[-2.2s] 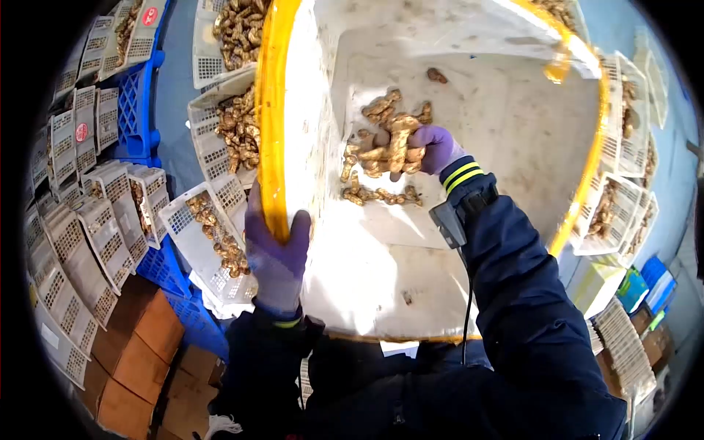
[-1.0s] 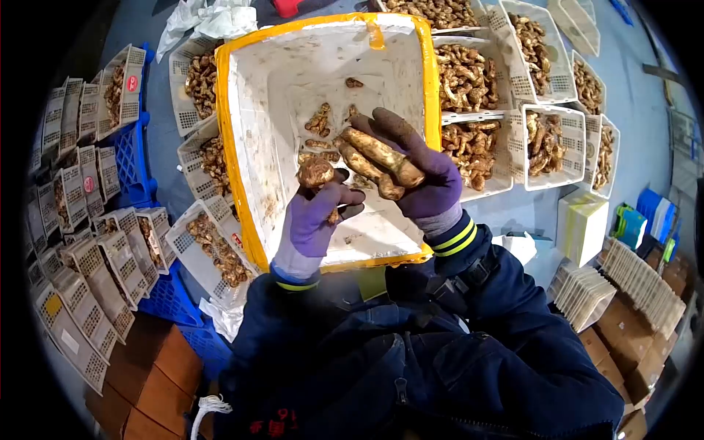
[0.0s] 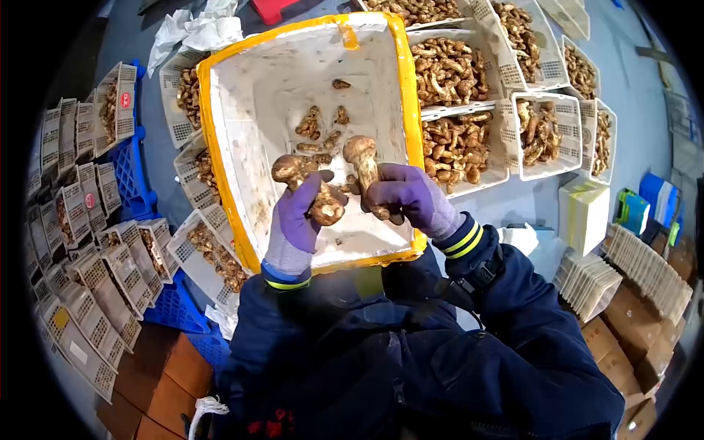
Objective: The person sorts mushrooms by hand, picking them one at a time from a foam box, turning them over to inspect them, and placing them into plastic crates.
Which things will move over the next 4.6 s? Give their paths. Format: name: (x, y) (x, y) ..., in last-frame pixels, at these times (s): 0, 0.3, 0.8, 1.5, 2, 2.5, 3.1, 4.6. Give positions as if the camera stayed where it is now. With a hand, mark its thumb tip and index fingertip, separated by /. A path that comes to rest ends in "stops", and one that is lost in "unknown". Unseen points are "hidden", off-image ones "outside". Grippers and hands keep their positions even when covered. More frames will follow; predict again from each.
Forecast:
mushroom with broad dark cap: (294, 173) (303, 168) (362, 166) (494, 79) hidden hidden hidden hidden
long mushroom with round golden cap: (324, 205) (336, 204) (370, 212) (376, 194) (294, 217) (199, 244) (236, 214) hidden
long mushroom with pale cap: (365, 170) (385, 158) (413, 153) (343, 152) (297, 155) hidden hidden hidden
left hand: (310, 178)/(329, 176) (321, 174)/(338, 173) (381, 183)/(371, 182) (395, 183)/(395, 176) (304, 192)/(319, 190) (182, 228)/(195, 214) (222, 218)/(227, 191) (300, 294)/(333, 277)
right hand: (374, 202)/(369, 200) (392, 197)/(391, 193) (402, 183)/(393, 135) (484, 100)/(481, 89) (303, 182)/(295, 182) (253, 208)/(250, 196) (250, 214)/(245, 196) (292, 288)/(266, 208)

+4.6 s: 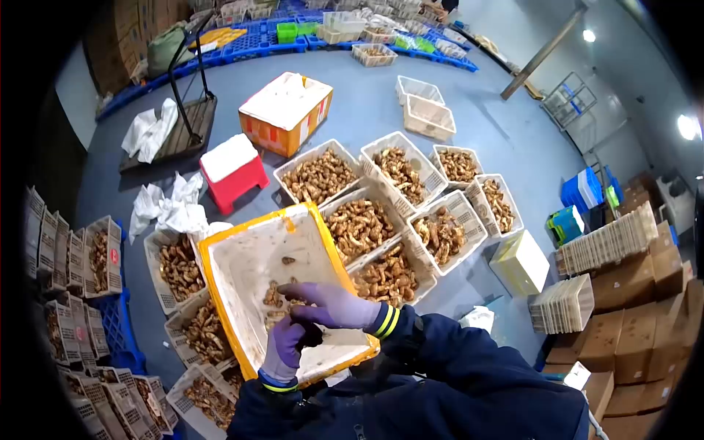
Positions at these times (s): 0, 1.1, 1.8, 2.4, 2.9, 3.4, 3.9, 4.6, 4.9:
long mushroom with round golden cap: hidden (313, 295) (275, 313) (248, 343) (229, 350) (221, 363) (211, 361) (272, 319) (344, 251)
left hand: (301, 322)/(314, 322) (321, 308)/(326, 306) (275, 327)/(288, 326) (252, 350)/(247, 348) (229, 359)/(239, 356) (222, 372)/(229, 370) (215, 369)/(218, 368) (267, 335)/(289, 344) (255, 331)/(270, 334)
right hand: (298, 312)/(283, 288) (330, 283)/(313, 264) (284, 306)/(267, 296) (333, 275)/(343, 254) (299, 297)/(299, 285) (302, 312)/(299, 302) (289, 319)/(287, 311) (274, 319)/(270, 313) (345, 258)/(342, 251)

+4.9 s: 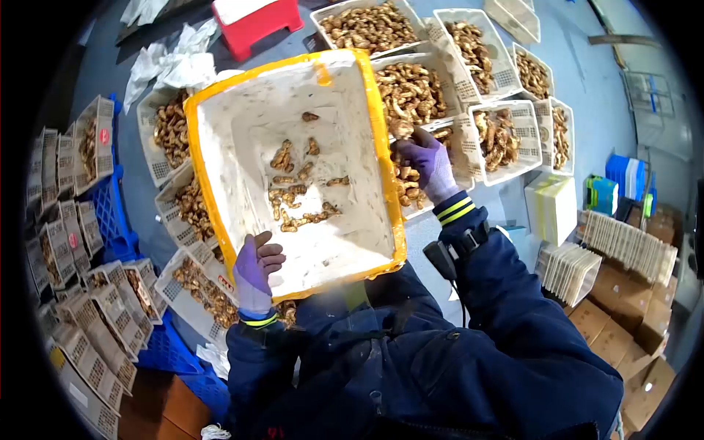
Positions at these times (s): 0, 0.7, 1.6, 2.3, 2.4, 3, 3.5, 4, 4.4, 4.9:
white foam box with yellow tape: (297, 176) (297, 176) (312, 181) (279, 209) (280, 207) (278, 208) (307, 177) (292, 184) (289, 183) (308, 187)
mushroom with wide brown cap: hidden hidden (277, 193) (277, 193) (277, 193) (276, 194) (264, 159) (444, 162) hidden hidden
stout mushroom with round brown cap: hidden hidden (289, 199) (289, 199) (289, 199) (284, 189) (278, 176) (439, 182) (443, 160) (389, 170)
left hand: (247, 236)/(268, 236) (312, 195)/(324, 200) (243, 246)/(228, 249) (245, 272)/(224, 275) (243, 270)/(226, 272) (243, 268)/(224, 268) (239, 250)/(231, 254) (239, 248)/(226, 246) (238, 248)/(226, 245) (238, 248)/(228, 251)
right hand: (402, 145)/(398, 131) (472, 125)/(464, 123) (315, 151)/(322, 142) (304, 151)/(309, 145) (293, 167)/(295, 160) (279, 197)/(284, 192) (266, 163)/(264, 166) (441, 163)/(438, 165) (446, 138)/(438, 132) (299, 197)/(299, 193)

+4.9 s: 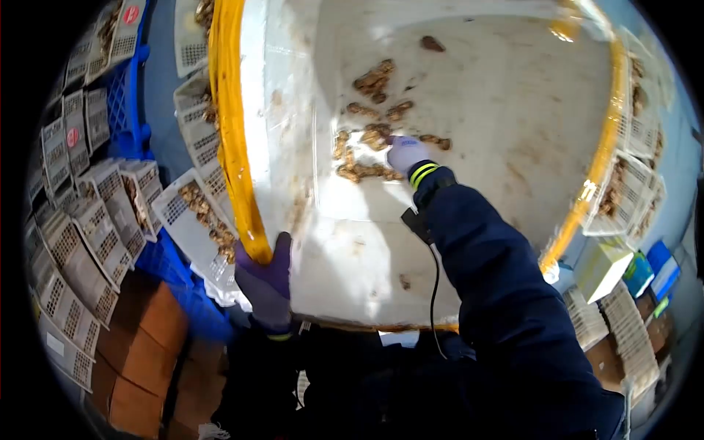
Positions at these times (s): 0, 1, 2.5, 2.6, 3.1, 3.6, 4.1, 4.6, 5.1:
white foam box with yellow tape: (412, 148) (410, 143) (430, 128) stops
stout mushroom with round brown cap: (551, 204) (383, 161) (597, 255) (560, 304) (312, 282) (340, 280) (342, 274) (344, 276) (347, 280)
mushroom with pale golden cap: (374, 141) (352, 113) hidden hidden hidden hidden hidden hidden hidden
long mushroom with tan cap: hidden hidden hidden hidden hidden hidden (358, 148) (358, 148) (375, 162)
left hand: (277, 238)/(256, 228) (280, 239)/(252, 223) (488, 318)/(477, 265) (505, 336)/(498, 278) (347, 285)/(346, 274) (364, 264)/(362, 256) stops
right hand: (389, 152)/(388, 143) (364, 125)/(363, 135) (614, 236)/(609, 227) (594, 282)/(581, 257) (430, 146)/(432, 135) (429, 146)/(432, 136) (379, 154)/(376, 136) (409, 100)/(404, 85) (367, 177)/(366, 166)

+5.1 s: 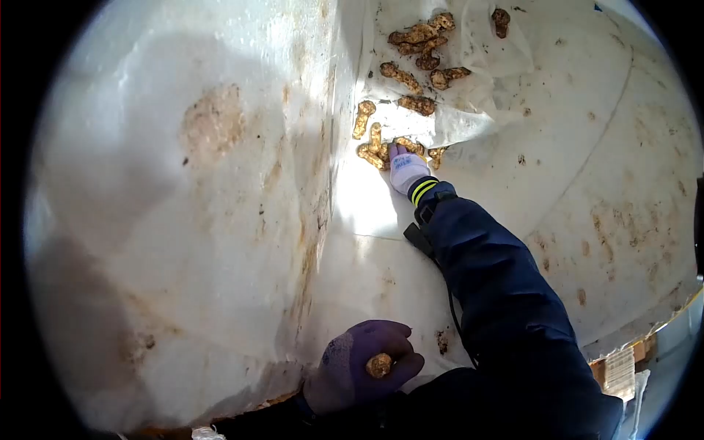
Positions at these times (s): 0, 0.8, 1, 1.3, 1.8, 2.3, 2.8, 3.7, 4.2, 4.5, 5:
stout mushroom with round brown cap: (380, 365) (377, 347) (370, 345) outside outside outside outside hidden hidden hidden hidden
slender mushroom with small round cap: hidden (436, 165) (465, 171) (533, 330) (609, 279) (617, 384) (593, 383) hidden hidden hidden hidden
long mushroom with tan cap: (408, 146) (407, 134) (449, 144) hidden (648, 286) hidden hidden hidden hidden hidden hidden
left hand: (414, 365)/(408, 349) (408, 349)/(405, 337) (410, 353)/(407, 339) outside outside outside/(601, 436) outside unknown
right hand: (395, 164)/(394, 148) (409, 159)/(412, 157) (438, 163)/(442, 175) outside/(524, 434) (640, 284)/(635, 276) unknown

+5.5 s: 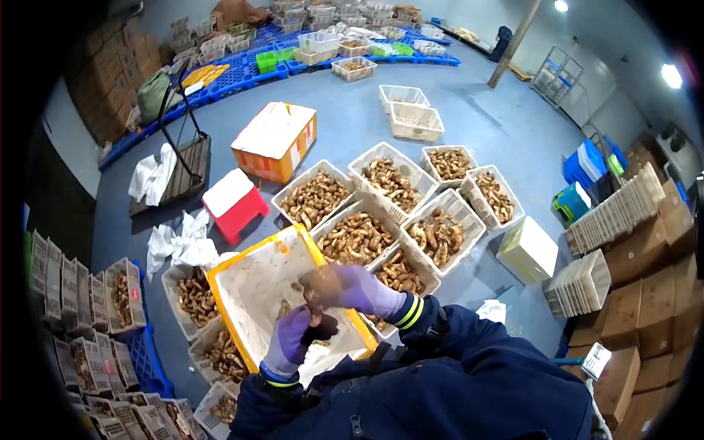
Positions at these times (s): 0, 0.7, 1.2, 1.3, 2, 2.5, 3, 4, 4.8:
white foam box with yellow tape: (288, 302) (288, 302) (288, 302) (288, 302) (288, 302) (288, 302) (288, 302) (289, 311) (266, 312)
stout mushroom with round brown cap: (313, 308) (299, 303) (290, 308) (289, 307) (280, 317) (285, 311) (313, 287) (348, 273) (251, 359)
slender mushroom with small round cap: (327, 282) (314, 274) (314, 273) (308, 277) (305, 269) (316, 293) (330, 283) (360, 266) (281, 318)
left hand: (307, 311)/(326, 317) (278, 311)/(302, 313) (295, 318)/(292, 312) (295, 317)/(283, 307) (277, 325)/(288, 322) (274, 315)/(297, 318) (317, 294)/(317, 291) (248, 347)/(242, 349) (234, 354)/(239, 345)
right hand: (321, 299)/(311, 278) (312, 301)/(294, 288) (311, 298)/(298, 290) (305, 302)/(292, 291) (299, 287)/(291, 280) (313, 292)/(295, 296) (328, 293)/(315, 290) (356, 278)/(348, 280) (282, 328)/(287, 334)

